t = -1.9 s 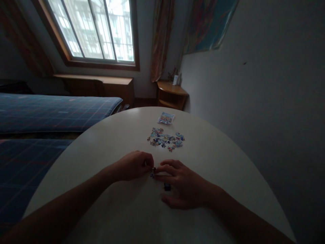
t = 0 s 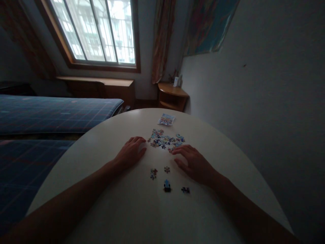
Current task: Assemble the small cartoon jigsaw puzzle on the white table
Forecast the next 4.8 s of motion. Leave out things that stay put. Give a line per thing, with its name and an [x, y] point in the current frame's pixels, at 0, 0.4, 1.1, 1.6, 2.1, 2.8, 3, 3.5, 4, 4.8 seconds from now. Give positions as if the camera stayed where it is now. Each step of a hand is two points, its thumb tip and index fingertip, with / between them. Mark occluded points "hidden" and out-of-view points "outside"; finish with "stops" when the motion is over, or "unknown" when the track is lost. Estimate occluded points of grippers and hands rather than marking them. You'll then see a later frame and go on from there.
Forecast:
yellow-green jigsaw piece: [149, 140] [150, 140] [145, 147] [162, 159] [167, 158] [166, 161] [168, 163] [166, 160] stops
left hand: [145, 148]/[146, 142] [145, 150]/[150, 139] [143, 148]/[147, 147] [159, 155]/[159, 157] [163, 158]/[165, 159] [164, 160]/[166, 162] [164, 161]/[165, 166] [165, 164]/[164, 161] [163, 159]/[163, 157] [163, 162]/[164, 159]
right hand: [176, 160]/[172, 155] [178, 155]/[174, 154] [178, 156]/[175, 154] [169, 164]/[167, 157] [170, 162]/[167, 157] [168, 165]/[168, 162] [167, 165]/[171, 166] [169, 161]/[167, 160] [170, 160]/[169, 158] [169, 162]/[170, 161]

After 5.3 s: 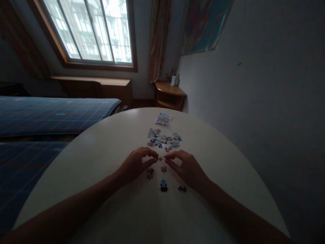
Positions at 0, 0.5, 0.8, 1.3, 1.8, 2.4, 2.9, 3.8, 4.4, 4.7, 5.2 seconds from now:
pink jigsaw piece: [169, 149] [169, 149] [169, 149] [169, 149] [169, 149] [169, 151] [168, 156] [163, 157] stops
right hand: [166, 161]/[164, 158] [165, 170]/[162, 167] [165, 170]/[163, 169] [165, 170]/[163, 169] [174, 155]/[171, 152] [170, 158]/[167, 152] [170, 159]/[167, 155] [166, 160]/[165, 158] [167, 157]/[164, 156] stops

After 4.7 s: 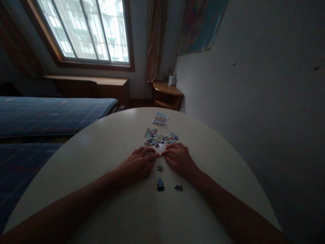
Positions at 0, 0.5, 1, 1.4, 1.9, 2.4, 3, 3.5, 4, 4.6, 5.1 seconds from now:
dark blue jigsaw piece: [157, 145] [157, 145] [157, 145] [157, 146] [171, 158] stops
left hand: [152, 163]/[161, 156] [152, 163]/[159, 155] [147, 154]/[151, 146] [150, 157]/[154, 147] [149, 158]/[155, 151] [152, 167]/[163, 158] [153, 169]/[163, 157] [153, 168]/[163, 157] [151, 166]/[160, 155] stops
right hand: [165, 156]/[161, 155] [165, 157]/[161, 155] [167, 156]/[163, 145] [164, 157]/[157, 145] [174, 159]/[168, 155] [175, 161]/[169, 158] [174, 161]/[170, 159] [174, 164]/[170, 159] [175, 165]/[172, 160] [175, 160]/[174, 159] [175, 159]/[174, 159]

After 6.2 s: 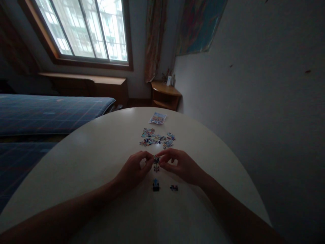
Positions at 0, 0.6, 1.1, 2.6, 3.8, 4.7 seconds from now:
dark blue jigsaw piece: [156, 159] [169, 159] [170, 160] hidden hidden [170, 161]
pale multicolored jigsaw piece: [165, 146] [165, 146] [165, 146] [166, 145] [162, 163] [162, 164]
left hand: [153, 159]/[152, 164] [145, 153]/[147, 148] [143, 153]/[144, 148] [143, 153]/[144, 148] [147, 166]/[160, 158] [146, 167]/[160, 158]
right hand: [159, 166]/[156, 157] [171, 162]/[169, 160] [173, 163]/[170, 161] [162, 155]/[162, 153] [164, 161]/[162, 162] [166, 163]/[162, 163]

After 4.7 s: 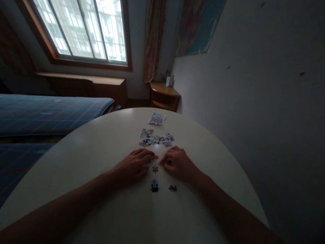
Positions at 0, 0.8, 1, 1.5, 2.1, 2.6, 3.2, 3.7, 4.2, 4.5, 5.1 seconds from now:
small pastel jigsaw piece: [141, 144] [141, 143] [142, 142] [138, 143] [135, 145] hidden hidden hidden [135, 146] stops
blue and pink jigsaw piece: [145, 145] [145, 145] [145, 145] [145, 145] [145, 145] [145, 144] [142, 146] [146, 148] [150, 154] [154, 157] [159, 157]
left hand: [145, 167]/[159, 158] [137, 153]/[143, 144] [137, 152]/[143, 142] [136, 144]/[138, 140] [137, 145]/[138, 145] [141, 150]/[145, 143] [141, 148]/[143, 145] [144, 147]/[147, 146] [152, 155]/[150, 151] [154, 157]/[151, 153] [156, 165]/[156, 160]
right hand: [165, 164]/[161, 164] [170, 151]/[167, 144] [168, 154]/[164, 145] [169, 152]/[165, 146] [169, 151]/[165, 146] [169, 151]/[165, 146] [169, 151]/[165, 146] [165, 153]/[160, 148] [154, 162]/[150, 154] [154, 162]/[154, 154] [162, 157]/[160, 157]

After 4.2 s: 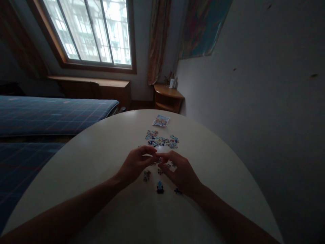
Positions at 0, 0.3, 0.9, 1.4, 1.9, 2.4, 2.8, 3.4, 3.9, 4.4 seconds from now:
blue and pink jigsaw piece: [156, 156] [160, 159] [165, 159] [175, 165] stops
left hand: [158, 157]/[156, 153] [160, 159]/[157, 155] [161, 167]/[162, 162] [157, 183]/[171, 167] [157, 185]/[172, 169] [158, 190]/[175, 171] [161, 193]/[176, 173] [165, 194]/[176, 174] [164, 194]/[176, 176] [162, 192]/[174, 174]
right hand: [160, 164]/[156, 156] [160, 164]/[159, 156] [168, 160]/[165, 159] [178, 171]/[178, 169] [177, 171]/[177, 169] [177, 170]/[174, 163] [179, 171]/[172, 165] stops

